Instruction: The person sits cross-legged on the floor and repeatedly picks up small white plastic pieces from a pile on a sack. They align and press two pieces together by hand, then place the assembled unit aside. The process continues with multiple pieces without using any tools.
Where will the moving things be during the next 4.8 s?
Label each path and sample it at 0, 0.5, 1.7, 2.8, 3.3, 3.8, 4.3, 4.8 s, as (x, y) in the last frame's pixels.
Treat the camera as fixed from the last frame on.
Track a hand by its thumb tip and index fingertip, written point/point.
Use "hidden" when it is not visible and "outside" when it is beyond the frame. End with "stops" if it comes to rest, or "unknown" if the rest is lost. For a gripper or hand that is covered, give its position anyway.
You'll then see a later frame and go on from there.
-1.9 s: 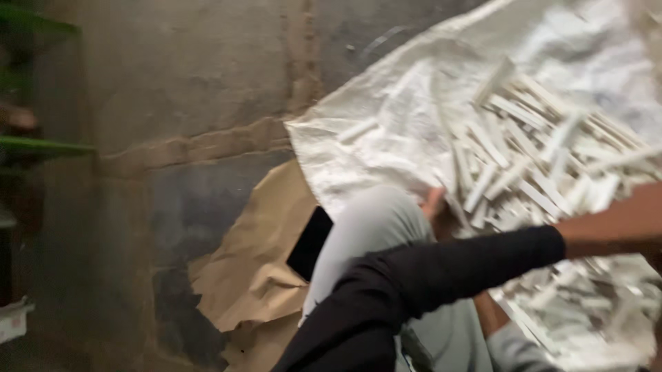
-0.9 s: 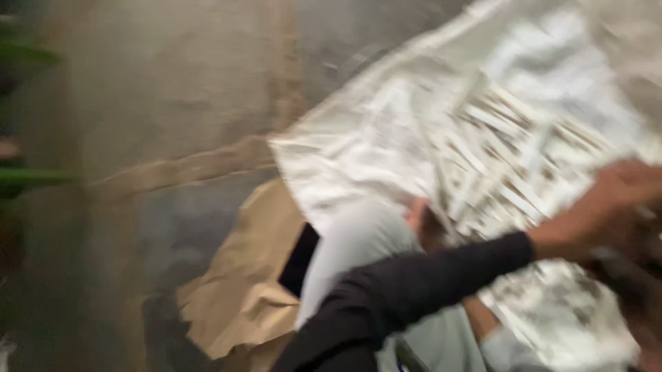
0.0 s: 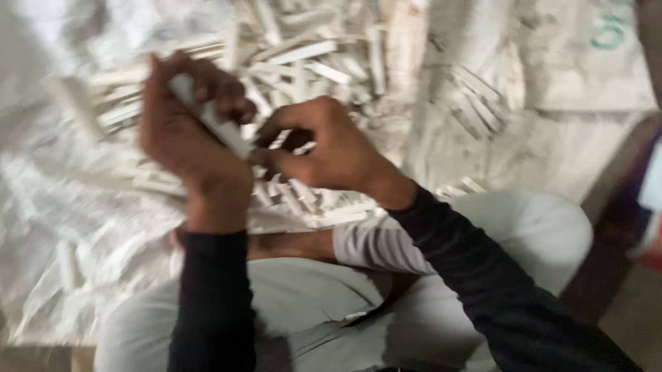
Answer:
assembled white plastic clip: (212, 116) (354, 55) hidden hidden hidden hidden hidden hidden
white plastic cover strip: hidden hidden hidden hidden (266, 96) (336, 114) (328, 109) (292, 101)
white plastic strip with pegs: hidden hidden (379, 100) (347, 113) (366, 74) (351, 97) (359, 90) (326, 67)
left hand: (151, 58)/(193, 90) (107, 69)/(170, 49) (318, 117)/(298, 101) (305, 118)/(297, 110) (288, 84)/(280, 50) (331, 116)/(346, 91) (323, 103)/(347, 72) (266, 71)/(312, 54)
right hand: (256, 158)/(256, 143) (385, 95)/(397, 87) (354, 90)/(354, 79) (351, 110)/(355, 108) (362, 82)/(371, 37) (341, 97)/(344, 65) (371, 61)/(366, 56) (362, 68)/(373, 63)

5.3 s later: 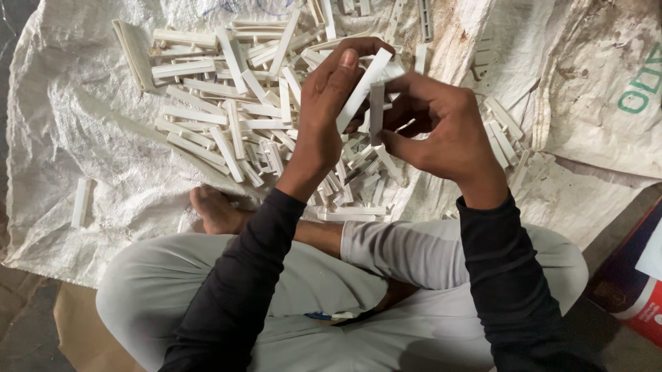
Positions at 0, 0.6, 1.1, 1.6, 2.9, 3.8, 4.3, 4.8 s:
white plastic cover strip: (363, 90) (378, 100) (388, 100) (388, 99) (392, 91) (383, 82) (380, 94) (411, 108)
white plastic strip with pegs: (376, 112) (452, 58) (452, 62) (459, 59) (436, 68) (392, 88) (388, 96) (415, 112)
left hand: (346, 53)/(384, 50) (369, 69)/(400, 64) (384, 80)/(406, 68) (384, 81)/(404, 68) (392, 84)/(399, 62) (374, 80)/(388, 49) (393, 97)/(389, 56) (404, 108)/(419, 97)
right hand: (379, 132)/(379, 101) (445, 84)/(465, 19) (443, 79)/(470, 12) (449, 75)/(482, 18) (418, 90)/(456, 18) (372, 124)/(403, 43) (374, 115)/(407, 40) (414, 117)/(411, 78)

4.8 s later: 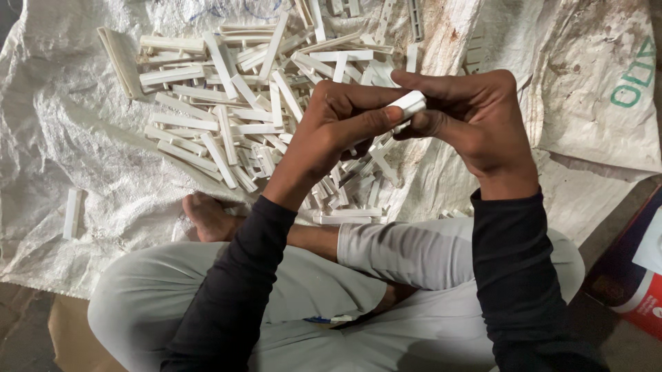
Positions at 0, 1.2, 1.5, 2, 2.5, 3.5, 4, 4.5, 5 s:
white plastic cover strip: (403, 107) (394, 110) (400, 98) (401, 89) (408, 94) (462, 118) stops
white plastic strip with pegs: (408, 112) (397, 113) (403, 102) (403, 93) (410, 97) (460, 119) stops
white plastic strip with pegs: hidden hidden hidden hidden hidden hidden (359, 97) (344, 100) (343, 100)
left hand: (395, 109)/(410, 96) (415, 126)/(407, 110) (406, 119)/(411, 83) (371, 107)/(381, 97) (366, 120)/(384, 116) (365, 82)/(369, 47) (307, 35)/(317, 32) (308, 31)/(318, 51) (312, 34)/(319, 50)
right hand: (406, 117)/(402, 78) (423, 93)/(413, 82) (434, 73)/(421, 68) (412, 82)/(411, 70) (414, 82)/(413, 75) (514, 90)/(531, 65) (358, 96)/(383, 86) (327, 121)/(346, 90) (334, 124)/(345, 90)

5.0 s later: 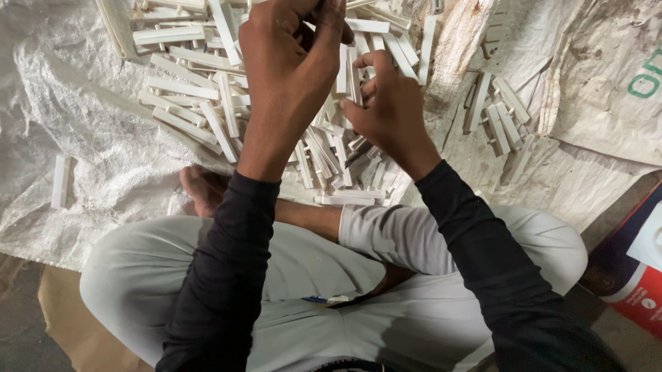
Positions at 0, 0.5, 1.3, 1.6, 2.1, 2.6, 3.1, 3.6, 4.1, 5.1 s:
white plastic cover strip: hidden hidden (351, 20) (334, 29) (334, 35) (362, 61) (386, 73) (383, 73) (384, 75) (383, 60)
white plastic strip with pegs: (355, 76) (363, 64) (366, 76) (440, 34) (429, 43) (464, 27) (464, 29) (465, 32) (470, 30) (393, 62)
left hand: outside/(341, 16) (353, 25)/(343, 1) outside outside (349, 7)/outside (358, 31)/(385, 6) (375, 50)/(397, 29) (372, 51)/(398, 33) (376, 52)/(399, 31) (370, 48)/(381, 21)
right hand: (344, 102)/(358, 66) (355, 88)/(372, 46) (360, 90)/(368, 43) (426, 46)/outside (426, 46)/(428, 20) (461, 30)/outside (464, 24)/(505, 12) (471, 24)/(513, 14) (473, 24)/(517, 7) (375, 86)/(411, 29)

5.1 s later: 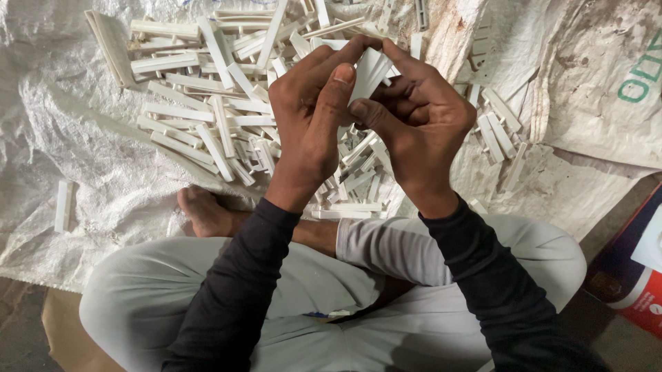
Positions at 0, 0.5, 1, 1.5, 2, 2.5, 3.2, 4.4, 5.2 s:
white plastic cover strip: (361, 81) (362, 93) (366, 88) (374, 87) (376, 80) (369, 80) (362, 94) (395, 92) (429, 58)
white plastic strip with pegs: (372, 81) (421, 61) (409, 71) (438, 56) (429, 59) (400, 71) (399, 73) (399, 99) (430, 64)
left hand: (345, 72)/(358, 43) (344, 74)/(367, 48) (356, 77)/(367, 44) (362, 83)/(375, 53) (367, 83)/(377, 56) (361, 80)/(375, 52) (374, 91)/(378, 52) (389, 96)/(380, 99) (389, 99)/(378, 57)
right hand: (356, 104)/(387, 49) (419, 52)/(459, 33) (406, 62)/(445, 41) (437, 48)/(481, 32) (425, 53)/(467, 35) (385, 79)/(415, 59) (398, 74)/(408, 62) (400, 98)/(393, 71) (477, 41)/(479, 27)

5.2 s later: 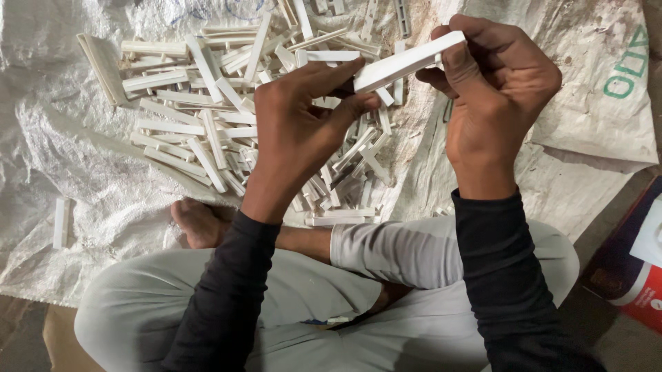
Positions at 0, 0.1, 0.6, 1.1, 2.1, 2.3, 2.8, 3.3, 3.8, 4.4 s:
white plastic cover strip: (409, 60) (409, 57) (402, 56) (374, 52) (276, 156) (280, 162) (403, 80) (480, 113) stops
white plastic strip with pegs: (411, 66) (411, 63) (403, 61) (374, 63) (276, 159) (280, 165) (403, 82) (480, 115) stops
left hand: (374, 102)/(361, 61) (370, 101)/(355, 63) (348, 84)/(344, 69) (320, 64)/(331, 65) (134, 37)/(213, 98) (151, 39)/(224, 102) (170, 69)/(248, 67) (191, 59)/(244, 46) (226, 36)/(260, 44) (246, 34)/(275, 50)
right hand: (455, 41)/(456, 27) (457, 40)/(459, 26) (455, 48)/(454, 34) (430, 57)/(427, 35) (322, 168)/(325, 145) (320, 184)/(308, 141) (417, 97)/(420, 84) (531, 102)/(556, 57) (371, 97)/(393, 83) (383, 84)/(399, 90)

